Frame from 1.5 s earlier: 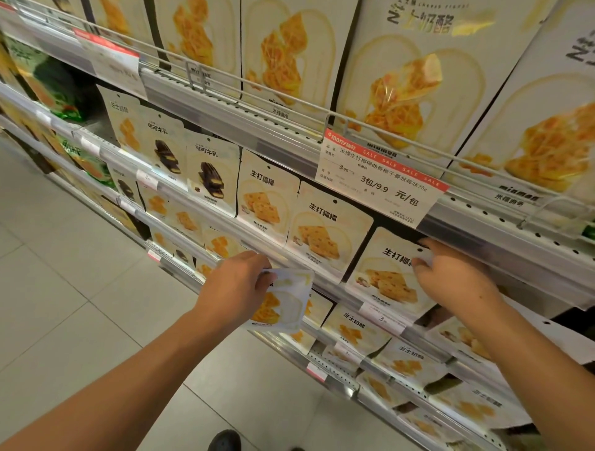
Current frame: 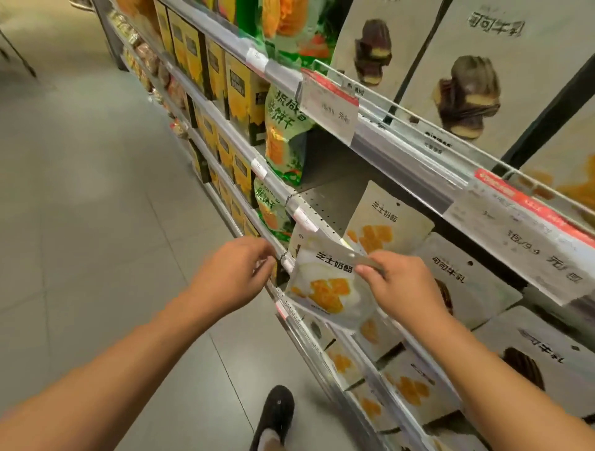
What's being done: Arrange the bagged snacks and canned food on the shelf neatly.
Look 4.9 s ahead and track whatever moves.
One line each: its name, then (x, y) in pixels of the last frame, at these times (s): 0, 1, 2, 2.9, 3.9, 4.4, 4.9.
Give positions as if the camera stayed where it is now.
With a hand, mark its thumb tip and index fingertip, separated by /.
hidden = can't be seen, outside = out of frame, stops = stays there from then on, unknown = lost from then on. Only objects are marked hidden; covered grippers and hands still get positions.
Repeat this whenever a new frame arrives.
white cheese snack pouch: (327, 286) (314, 179) (312, 165) hidden hidden hidden hidden
left hand: (274, 258)/(273, 258) (322, 90)/(331, 64) (319, 86)/(329, 62) outside unknown
right hand: (357, 265)/(362, 274) (337, 174)/(339, 187) (334, 164)/(335, 174) unknown

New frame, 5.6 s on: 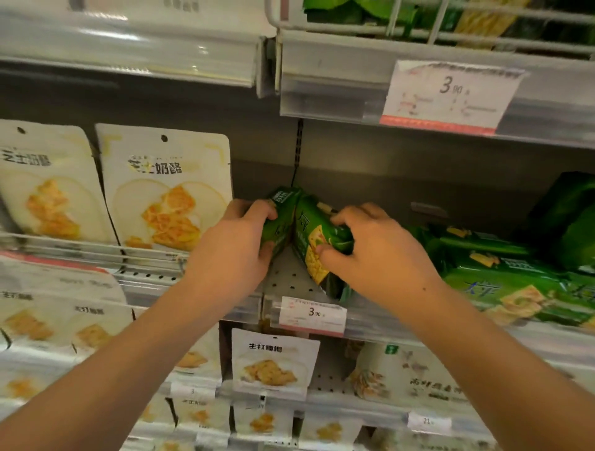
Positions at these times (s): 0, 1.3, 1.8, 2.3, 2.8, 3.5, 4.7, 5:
small green cracker pack: (321, 246) (357, 271) (362, 273) (365, 272) (355, 272) stops
small green cracker pack: (279, 219) (349, 223) (370, 225) (384, 229) (374, 219) stops
small green cracker pack: (491, 288) (491, 288) (473, 286) (476, 288) (493, 287) stops
left hand: (269, 242)/(272, 210) (300, 227)/(342, 218) (386, 273)/(359, 208) (381, 277)/(372, 217) (473, 151)/(477, 107) outside outside outside
right hand: (317, 244)/(328, 218) (393, 266)/(384, 234) (464, 303)/(447, 213) (457, 299)/(444, 227) (493, 197)/(466, 147) outside outside outside

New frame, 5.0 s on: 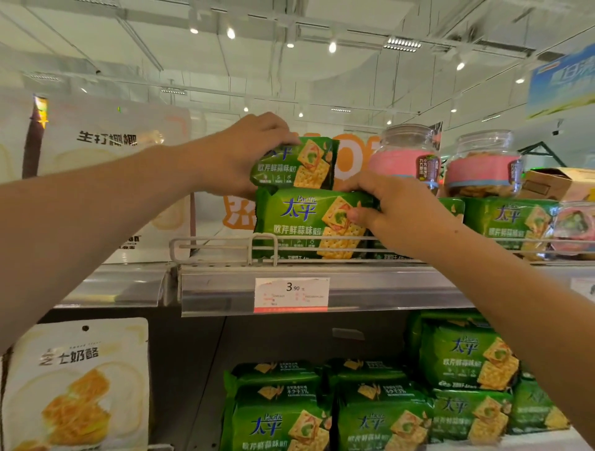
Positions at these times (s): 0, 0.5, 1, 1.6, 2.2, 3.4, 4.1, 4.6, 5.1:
small green cracker pack: (295, 165) (252, 201) (251, 205) hidden hidden hidden hidden hidden hidden
clear snack jar with pink label: (407, 160) (407, 160) (407, 160) (407, 160) (407, 160) (407, 160) (407, 160) (415, 164) (575, 132)
clear snack jar with pink label: (483, 166) (483, 166) (483, 166) (483, 166) (483, 166) (483, 166) (483, 166) (490, 167) outside
left hand: (273, 200)/(295, 140) (244, 233)/(273, 176) (249, 227)/(286, 189) (275, 170)/(298, 175) (314, 215)/(309, 178) (435, 273)/(404, 224) (470, 166)/(411, 113) (444, 180)/(415, 122) outside/(579, 68)
right hand: (346, 210)/(336, 187) (345, 209)/(336, 187) (345, 212)/(335, 186) (342, 212)/(335, 185) (344, 211)/(336, 182) (503, 268)/(488, 232) (528, 165)/(530, 141) (488, 139)/(493, 132) outside

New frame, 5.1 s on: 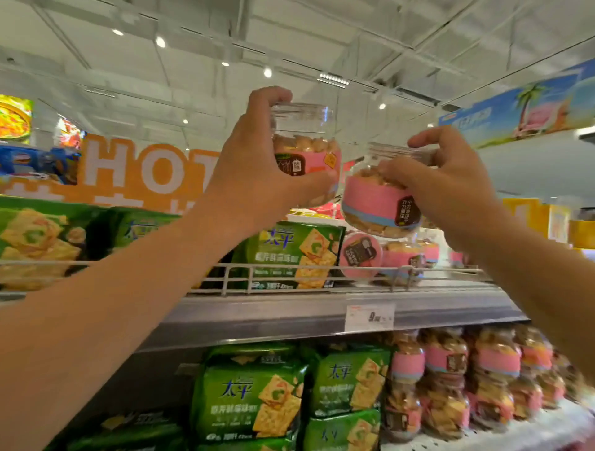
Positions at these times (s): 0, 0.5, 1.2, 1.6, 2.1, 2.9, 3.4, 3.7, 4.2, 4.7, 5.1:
clear snack jar with pink label: (302, 156) (562, 243) (493, 237) (469, 244) (463, 263) stops
clear snack jar with pink label: (384, 192) outside (558, 238) (495, 247) (478, 264) (474, 268) stops
clear snack jar with pink label: (361, 255) (361, 255) (361, 255) (361, 255) (361, 255) (361, 255) (361, 255) (370, 257) (371, 246) (435, 205) (458, 209)
clear snack jar with pink label: (402, 260) (402, 260) (402, 260) (402, 260) (402, 260) (402, 260) (402, 260) (400, 263) (412, 229) (484, 209) (491, 212)
left hand: (338, 177)/(296, 92) outside/(546, 190) (518, 252)/(487, 204) (492, 260)/(463, 212) (502, 264)/(444, 236) (509, 243)/(449, 227) (407, 251)/(370, 230) (416, 264)/(360, 224) (393, 228)/(374, 200) (457, 172)/(437, 173) (479, 183)/(467, 179)
right hand: (382, 160)/(404, 142) outside (586, 226)/(576, 206) (506, 234)/(505, 217) (495, 244)/(482, 230) (499, 248)/(482, 232) (421, 234)/(409, 220) (402, 242)/(408, 234) (422, 207)/(421, 204) (491, 186)/(494, 184) (500, 188)/(501, 191)

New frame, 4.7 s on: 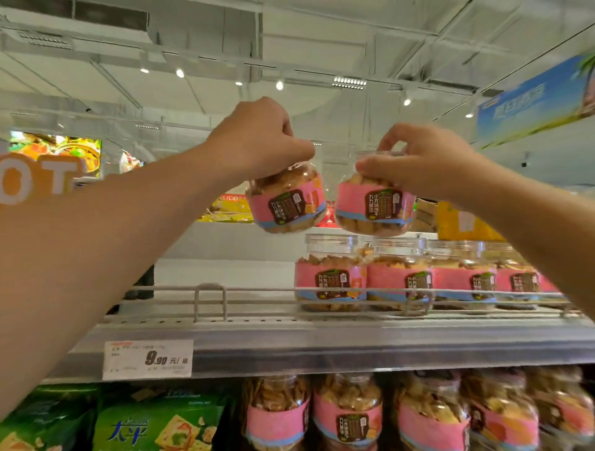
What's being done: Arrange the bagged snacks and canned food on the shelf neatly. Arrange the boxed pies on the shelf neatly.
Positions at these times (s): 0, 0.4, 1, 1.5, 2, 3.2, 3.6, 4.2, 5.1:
clear snack jar with pink label: (286, 193) (342, 197) stops
clear snack jar with pink label: (376, 195) (408, 200) (401, 201) (404, 198) stops
yellow egg yolk pie box: (465, 221) (465, 221) (465, 221) (465, 221) (465, 221) (465, 221) (477, 212) (479, 212) (562, 193)
yellow egg yolk pie box: (549, 213) (549, 213) (549, 213) (549, 213) (549, 213) (549, 213) (545, 215) (559, 213) outside
left hand: (310, 146)/(292, 151) (374, 160)/(349, 156) (369, 167)/(353, 170) (385, 170)/(378, 144) (448, 307)/(445, 271) (521, 247)/(521, 156) (498, 240)/(496, 173) (500, 244)/(488, 177) (586, 202)/(548, 149)
right hand: (356, 159)/(377, 158) (395, 164)/(410, 170) (392, 166)/(407, 155) (411, 180)/(428, 144) (519, 293)/(513, 258) (567, 245)/(576, 173) (551, 243)/(569, 171) (567, 234)/(574, 185) outside

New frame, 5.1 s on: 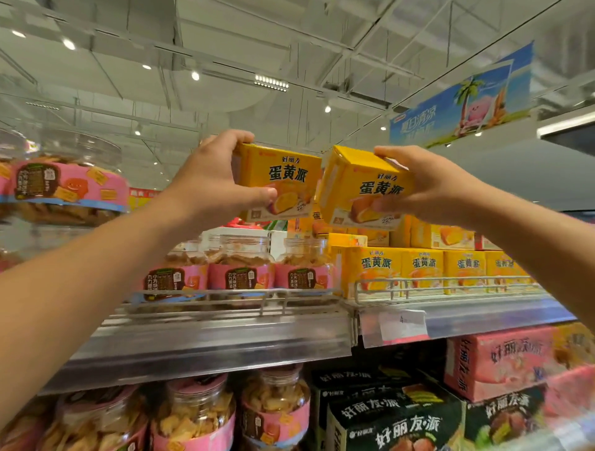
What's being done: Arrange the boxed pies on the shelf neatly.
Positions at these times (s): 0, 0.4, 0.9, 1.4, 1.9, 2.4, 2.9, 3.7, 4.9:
yellow egg yolk pie box: (279, 183) (353, 191) (342, 200) (367, 222) stops
yellow egg yolk pie box: (364, 191) (438, 197) (423, 222) (416, 225) (427, 226) (425, 226) stops
yellow egg yolk pie box: (446, 234) (446, 234) (446, 234) (446, 234) (454, 228) (459, 228) (464, 229) stops
left hand: (276, 191)/(253, 134) (361, 200)/(343, 154) (345, 206)/(338, 169) (372, 233)/(356, 193) (424, 233)/(409, 190) (421, 233)/(408, 197) (492, 307)/(476, 271) (526, 290)/(494, 284) (551, 298)/(517, 279)
right hand: (373, 206)/(370, 150) (451, 211)/(441, 168) (436, 225)/(417, 204) (428, 229)/(415, 196) (448, 227)/(438, 204) (451, 227)/(439, 203) (485, 261)/(478, 232) (564, 291)/(551, 276) (543, 239)/(537, 212)

